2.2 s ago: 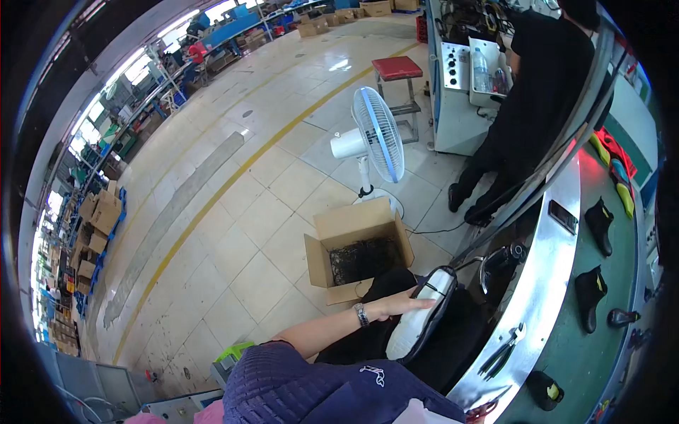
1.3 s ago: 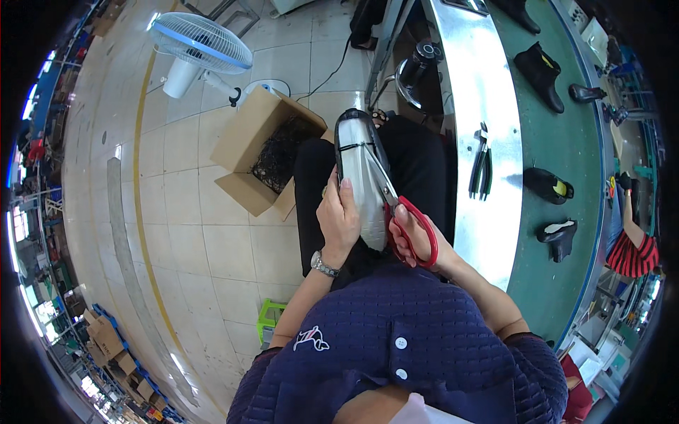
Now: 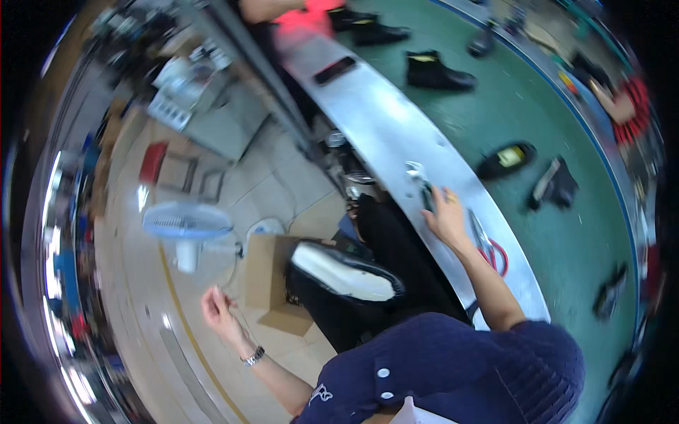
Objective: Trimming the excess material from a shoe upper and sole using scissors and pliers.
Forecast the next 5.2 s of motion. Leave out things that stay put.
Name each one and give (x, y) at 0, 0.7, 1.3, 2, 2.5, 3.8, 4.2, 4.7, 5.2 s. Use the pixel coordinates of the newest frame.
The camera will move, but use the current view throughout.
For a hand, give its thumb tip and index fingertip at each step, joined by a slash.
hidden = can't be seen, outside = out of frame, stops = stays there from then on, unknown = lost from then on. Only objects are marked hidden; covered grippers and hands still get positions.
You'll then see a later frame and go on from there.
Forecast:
black ankle boot with white insole: (346, 273) (344, 219) (349, 222) (349, 216) (351, 217) (358, 210) (347, 220) (349, 211) (347, 211)
green-handled lasting pliers: (423, 188) (433, 200) (376, 209) (345, 199) (352, 186) (364, 236) (338, 215) (321, 222) (312, 231)
left hand: (224, 290)/(221, 284) (339, 209)/(336, 196) (359, 229)/(339, 205) (363, 232)/(343, 206) (362, 229)/(342, 206) (346, 231)/(331, 202) (353, 236)/(336, 212) (347, 233)/(337, 218) (331, 244)/(316, 225)
right hand: (427, 214)/(438, 189) (434, 206)/(425, 189) (377, 217)/(362, 196) (363, 201)/(352, 174) (367, 184)/(361, 160) (371, 231)/(363, 222) (367, 211)/(349, 188) (360, 221)/(337, 197) (348, 227)/(328, 202)

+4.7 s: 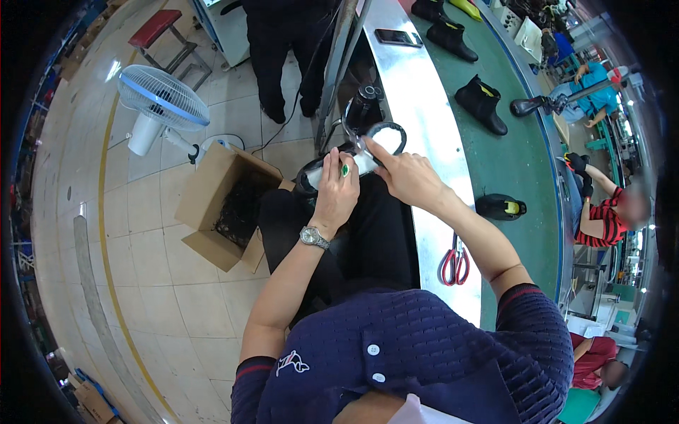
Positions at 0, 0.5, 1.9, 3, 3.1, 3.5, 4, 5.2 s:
black ankle boot with white insole: (355, 158) (355, 157) (318, 226) (317, 229) (317, 227) (316, 224) (322, 226) (325, 220)
green-handled lasting pliers: (366, 152) (351, 156) (311, 232) (287, 186) (295, 197) (285, 205) (302, 227) (286, 256)
left hand: (350, 178)/(349, 158) (330, 181)/(325, 154) (296, 238)/(294, 235) (312, 216)/(306, 192) (313, 216)/(307, 192) (316, 229)/(306, 200) (309, 237)/(312, 209) (323, 252)/(310, 220)
right hand: (379, 172)/(368, 138) (363, 172)/(357, 137) (351, 243)/(319, 219) (330, 196)/(298, 169) (331, 201)/(300, 177) (329, 216)/(298, 190) (345, 236)/(307, 214) (338, 243)/(291, 230)

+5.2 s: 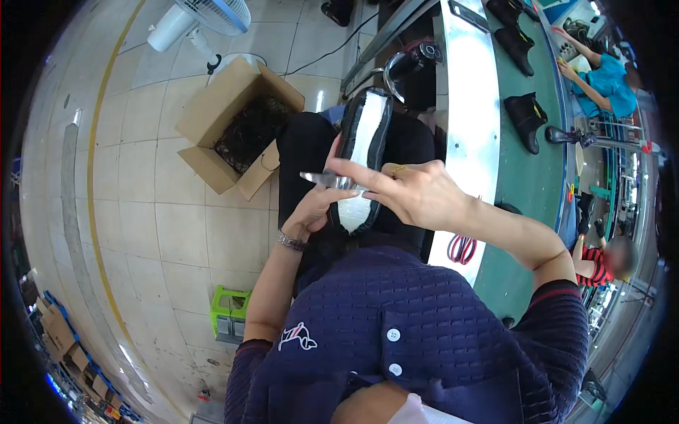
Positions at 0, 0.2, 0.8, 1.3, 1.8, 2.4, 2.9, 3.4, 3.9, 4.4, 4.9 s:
black ankle boot with white insole: (360, 159) (359, 159) (355, 158) (353, 155) (343, 167) (368, 183) (375, 201) (366, 192) (374, 171) (532, 276) (497, 290)
black ankle boot with white insole: (507, 209) (507, 209) (507, 209) (507, 209) (507, 209) (507, 209) (507, 209) (507, 209) (507, 209) (507, 209) (554, 242)
green-handled lasting pliers: (339, 182) (332, 185) (335, 233) (343, 208) (379, 142) (432, 223) (427, 240) (444, 214) (477, 202) stops
left hand: (352, 193)/(340, 155) (339, 200)/(337, 159) (357, 217)/(354, 196) (354, 224)/(353, 201) (350, 177)/(344, 144) (366, 235)/(354, 142) (403, 167)/(392, 171) (385, 153)/(384, 153) (390, 88)/(420, 120) (416, 111)/(428, 121) (420, 150)/(425, 150)
right hand: (382, 186)/(340, 155) (377, 193)/(336, 165) (370, 224)/(329, 213) (373, 214)/(333, 196) (381, 171)/(369, 131) (417, 225)/(409, 222) (408, 231)/(417, 261) (430, 195)/(430, 212) (428, 256)/(444, 185) (532, 287)/(536, 293) (508, 236)/(508, 242)

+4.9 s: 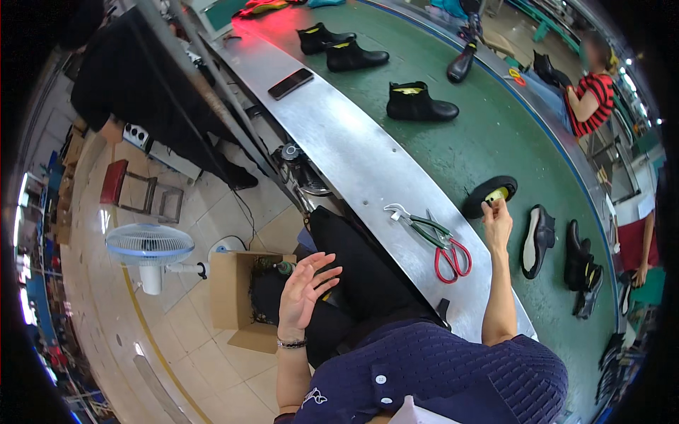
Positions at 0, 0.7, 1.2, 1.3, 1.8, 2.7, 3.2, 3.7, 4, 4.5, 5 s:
black ankle boot with white insole: (489, 197) (328, 276) (289, 291) (278, 299) (301, 295) (302, 292) (306, 294) (300, 292) (299, 289) (309, 288) (291, 294)
red-handled scissors: (448, 252) (448, 252) (448, 252) (448, 252) (448, 252) (448, 252) (448, 252) (448, 252) (448, 252) (447, 246) (322, 301)
green-handled lasting pliers: (418, 224) (411, 222) (407, 220) (409, 218) (365, 249) (286, 260) (251, 253) (261, 259) (367, 203) (403, 209) (403, 209)
left hand: (304, 267)/(320, 253) (343, 310)/(308, 256) (320, 328)/(289, 301) (302, 329)/(286, 312) (282, 287)/(284, 280) (259, 274)/(251, 263) (262, 280)/(257, 266) (254, 274)/(247, 264) (255, 276)/(245, 261) (268, 280)/(253, 263) (256, 287)/(259, 286)
right hand: (485, 203)/(492, 206) (313, 228)/(318, 232) (409, 230)/(410, 208) (415, 230)/(416, 208) (356, 248)/(348, 236) (297, 268)/(281, 249) (278, 260)/(244, 238) (284, 261)/(256, 242) (372, 227)/(369, 200) (439, 232)/(444, 220) (354, 309)/(350, 307)

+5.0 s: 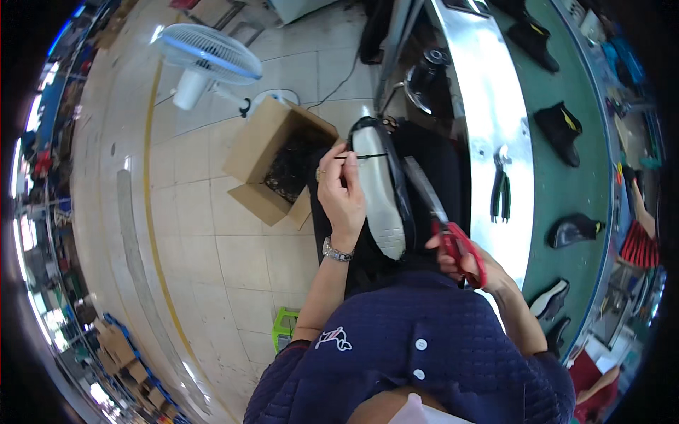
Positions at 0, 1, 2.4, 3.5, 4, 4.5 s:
black ankle boot with white insole: (379, 189) (370, 235) (431, 122) (421, 139) stops
red-handled scissors: (446, 228) (423, 234) (508, 262) stops
green-handled lasting pliers: (500, 184) (500, 184) (504, 175) (478, 108) (478, 109) (455, 111)
left hand: (353, 157)/(353, 158) (336, 165)/(327, 158) (435, 87)/(422, 90) (431, 157)/(435, 122) (435, 155)/(437, 120) (434, 154)/(435, 127)
right hand: (463, 256)/(433, 243) (438, 212)/(424, 231) (496, 172)/(494, 158) (472, 140)/(470, 105) (473, 131)/(476, 98) (462, 138)/(464, 99)

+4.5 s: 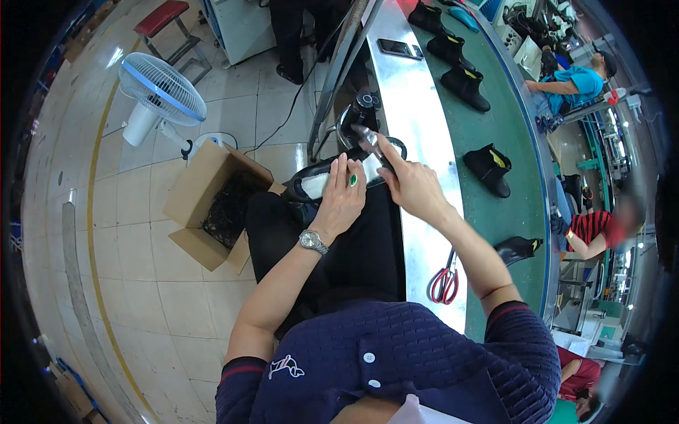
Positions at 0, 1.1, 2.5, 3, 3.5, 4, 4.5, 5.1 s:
black ankle boot with white insole: (346, 173) (348, 172) (315, 228) (315, 233) (317, 229) stops
green-handled lasting pliers: (376, 148) (345, 160) (307, 243) (287, 186) (284, 215) (310, 246) (312, 255) (291, 259)
left hand: (359, 190)/(359, 165) (332, 201)/(316, 156) (291, 224)/(304, 210) (306, 218)/(300, 195) (312, 231)/(302, 199) (292, 236)/(301, 214) (304, 236)/(303, 214) (334, 268)/(303, 218)
right hand: (384, 172)/(385, 136) (356, 187)/(355, 148) (349, 253)/(317, 230) (334, 193)/(302, 169) (330, 218)/(300, 195) (368, 226)/(317, 231) (359, 254)/(318, 244) (339, 253)/(302, 235)

